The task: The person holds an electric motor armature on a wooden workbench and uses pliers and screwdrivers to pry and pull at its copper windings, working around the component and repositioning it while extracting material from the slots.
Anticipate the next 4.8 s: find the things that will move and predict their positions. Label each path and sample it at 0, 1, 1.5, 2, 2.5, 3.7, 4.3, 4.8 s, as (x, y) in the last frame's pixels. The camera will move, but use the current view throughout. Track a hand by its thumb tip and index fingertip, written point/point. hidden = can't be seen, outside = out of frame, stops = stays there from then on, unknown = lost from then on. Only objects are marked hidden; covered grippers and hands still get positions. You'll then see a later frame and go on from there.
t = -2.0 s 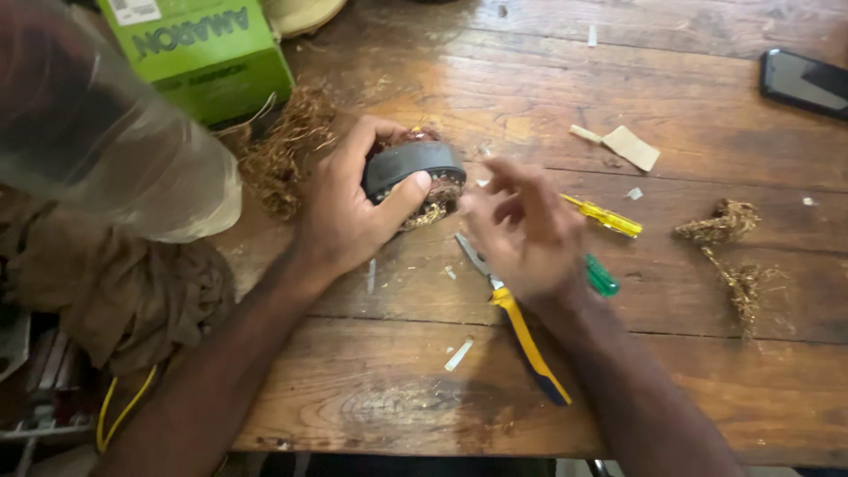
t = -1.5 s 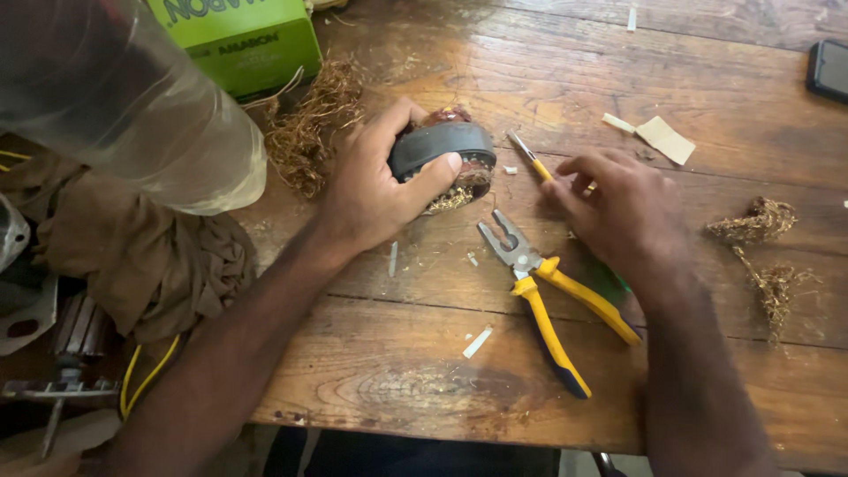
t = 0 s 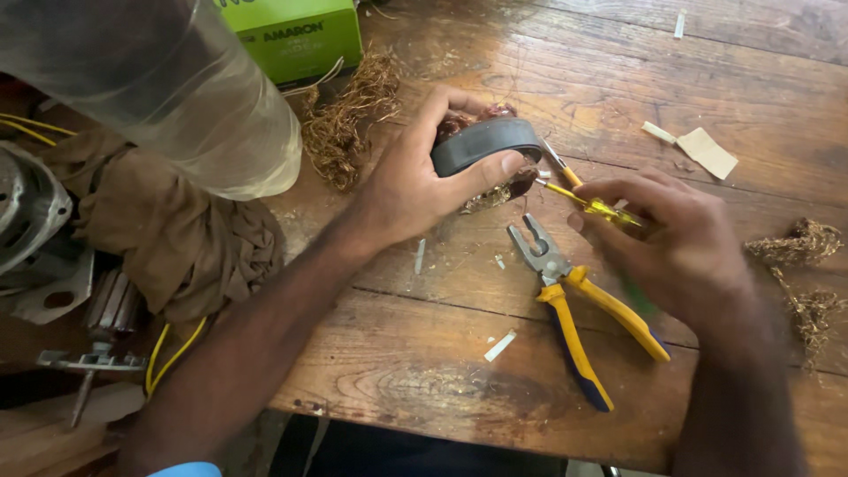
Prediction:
grey motor stator with copper windings: (486, 154) (512, 159) stops
small yellow screwdriver: (592, 207) (568, 214) (552, 220) (559, 219) (553, 220) (532, 223) (516, 214) (548, 221)
left hand: (517, 167)/(496, 108) (526, 216)/(516, 102) (506, 226)/(524, 109) (506, 221)/(520, 108) (510, 220)/(517, 103) (507, 222)/(514, 106) (510, 222)/(513, 104) (511, 217)/(515, 99)
right hand: (578, 220)/(579, 195) (549, 214)/(557, 198) (537, 219)/(544, 198) (538, 217)/(542, 202) (537, 217)/(539, 210) (533, 235)/(535, 216) (514, 238)/(525, 216) (532, 228)/(537, 213)

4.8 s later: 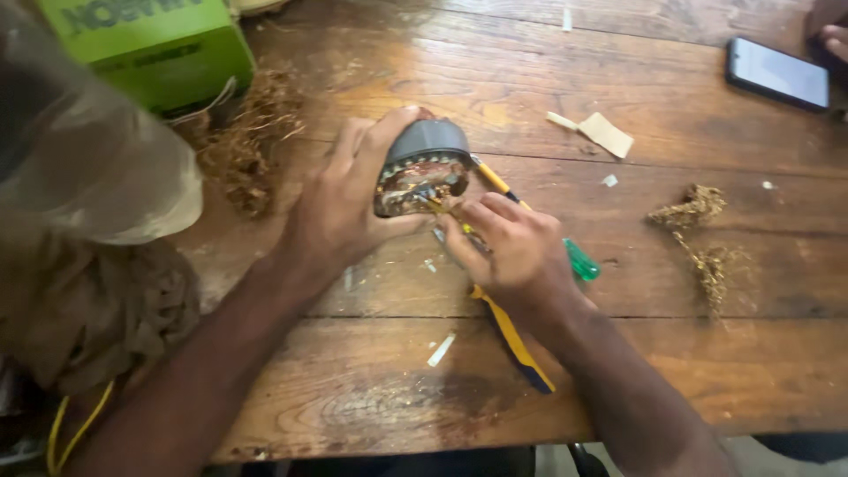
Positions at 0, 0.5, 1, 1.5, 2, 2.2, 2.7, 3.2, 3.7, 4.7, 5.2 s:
grey motor stator with copper windings: (423, 166) (425, 166) (421, 168) (415, 166) (414, 160) (416, 159) (409, 156) (415, 161) (410, 162) stops
small yellow screwdriver: (458, 223) (465, 224) (467, 228) (473, 226) (447, 202) (441, 200) (477, 210) (478, 216) (453, 226) (430, 206) (467, 218)
left hand: (430, 222)/(408, 106) (433, 223)/(409, 104) (427, 225)/(409, 109) (423, 225)/(404, 112) (420, 215)/(398, 106) (425, 213)/(400, 102) (426, 220)/(384, 97) (429, 220)/(393, 104) (426, 222)/(396, 105) (425, 219)/(397, 105) (427, 211)/(386, 98)
right hand: (449, 231)/(453, 214) (451, 229)/(455, 207) (448, 233)/(454, 217) (447, 219)/(450, 205) (450, 206)/(444, 202) (453, 206)/(445, 204) (448, 208)/(446, 200) (453, 213)/(459, 200) (436, 226)/(441, 217) (441, 211)/(436, 210) (443, 211)/(445, 202)

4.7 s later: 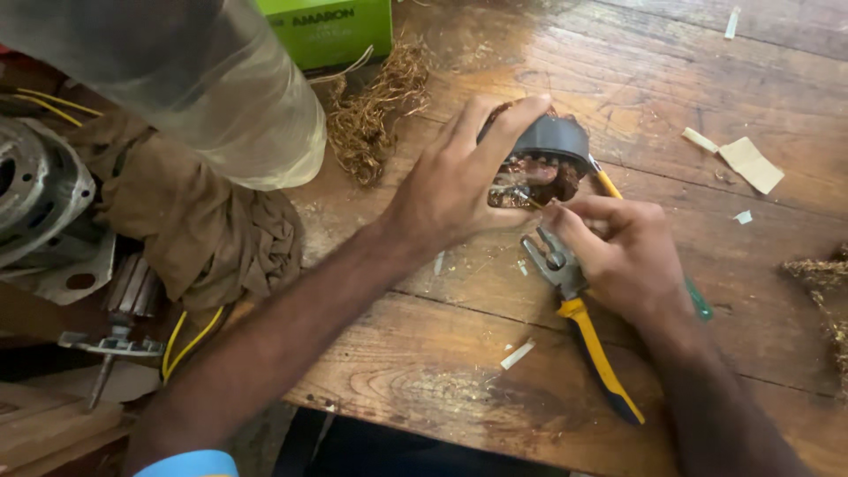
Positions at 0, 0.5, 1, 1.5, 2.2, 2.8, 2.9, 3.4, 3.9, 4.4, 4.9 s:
small yellow screwdriver: (541, 208) (579, 228) (549, 205) (547, 205) (548, 195) (585, 236) (583, 237) (631, 216) (633, 210) (624, 217) (685, 181)
left hand: (535, 220)/(545, 98) (539, 213)/(534, 89) (549, 211)/(544, 86) (549, 216)/(539, 91) (553, 215)/(522, 78) (552, 222)/(540, 102) (549, 219)/(540, 100) (530, 203)/(525, 139) (546, 221)/(543, 133) (546, 223)/(537, 121) (527, 168)/(493, 130)
right hand: (552, 215)/(545, 213) (556, 216)/(558, 207) (560, 208)/(545, 218) (559, 206)/(550, 225) (561, 210)/(552, 208) (556, 215)/(555, 198) (553, 215)/(552, 197) (607, 208)/(619, 201) (619, 188)/(616, 196) (601, 195)/(602, 202) (672, 150)/(675, 155)

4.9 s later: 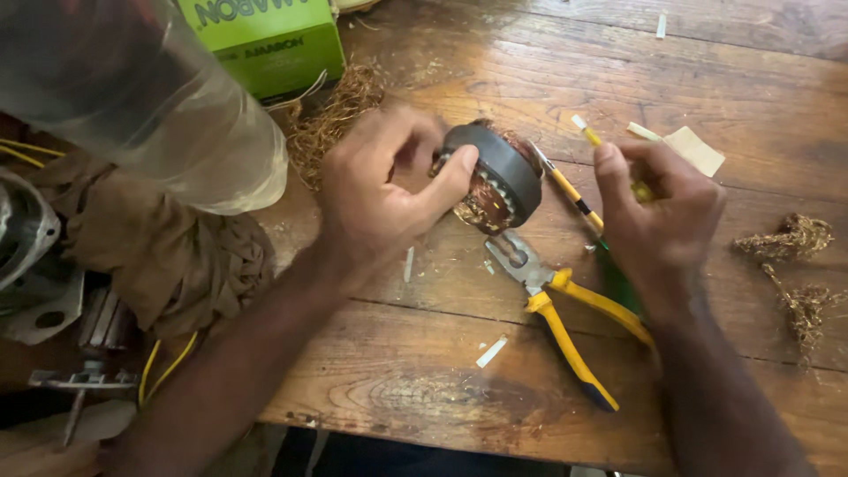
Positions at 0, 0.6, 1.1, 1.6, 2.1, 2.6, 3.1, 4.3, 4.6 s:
small yellow screwdriver: (623, 170) (542, 242) (521, 236) (527, 237) (528, 232) (534, 231) (528, 228) (494, 207) (494, 203)
left hand: (474, 170)/(440, 138) (470, 235)/(493, 121) (483, 242)/(493, 127) (488, 239)/(490, 128) (489, 236)/(485, 123) (482, 229)/(481, 122) (488, 227)/(478, 118) (486, 214)/(471, 110) (488, 213)/(475, 105)
right hand: (607, 143)/(612, 147) (542, 245)/(555, 234) (515, 243)/(521, 239) (510, 236)/(515, 227) (513, 226)/(508, 220) (517, 224)/(513, 214) (515, 229)/(511, 224) (503, 217)/(503, 221) (509, 210)/(501, 225)

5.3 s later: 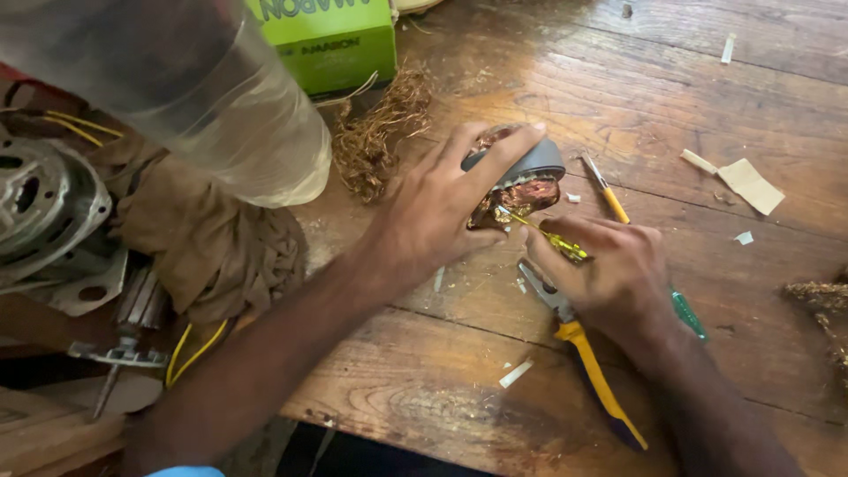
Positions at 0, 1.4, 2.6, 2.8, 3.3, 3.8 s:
grey motor stator with copper windings: (514, 175) (530, 190) (547, 202) (541, 196) (524, 189) (527, 192)
small yellow screwdriver: (556, 241) (569, 259) (673, 231) (694, 225) (647, 221) (639, 224)
yellow-handled pliers: (574, 323) (562, 337) (566, 331) stops
left hand: (503, 242)/(535, 127) (521, 250)/(546, 141) (535, 221)/(560, 139) (524, 233)/(544, 140) (525, 234)/(520, 129) (512, 169)/(511, 185)
right hand: (534, 245)/(521, 234) (548, 257)/(560, 249) (659, 223)/(651, 230) (678, 195)/(673, 203) (629, 191)/(642, 193) (624, 197)/(630, 202)

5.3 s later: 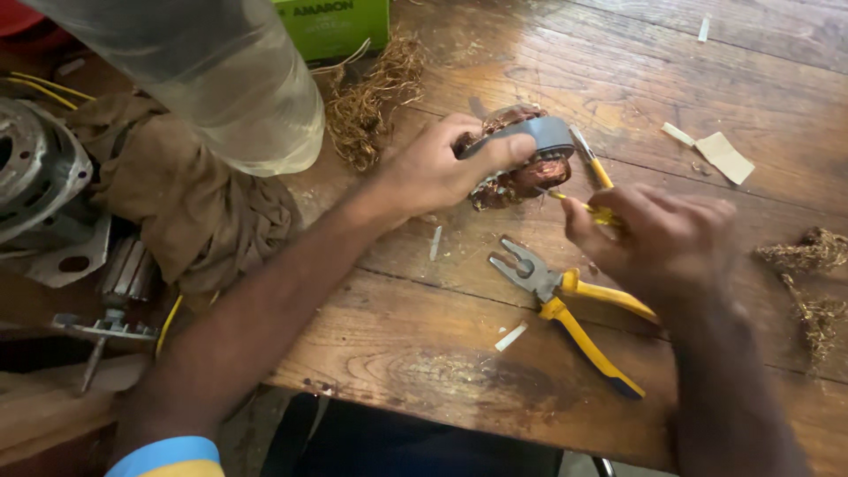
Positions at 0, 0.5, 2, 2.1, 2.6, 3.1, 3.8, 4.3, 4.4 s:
small yellow screwdriver: (594, 212) (567, 225) hidden hidden hidden hidden hidden hidden hidden
left hand: (527, 145)/(518, 180) (524, 148)/(511, 177) (527, 122)/(534, 102) (528, 124)/(537, 106) (535, 125)/(542, 108) (527, 119)/(537, 104) (527, 111)/(540, 97) (543, 188)/(542, 90) (544, 181)/(547, 96)
right hand: (573, 208)/(595, 208) (535, 213)/(552, 215) (538, 195)/(560, 218) (540, 195)/(560, 226) (544, 201)/(548, 229) (536, 203)/(547, 220) (546, 209)/(551, 219) (530, 202)/(541, 200) (534, 201)/(540, 195)

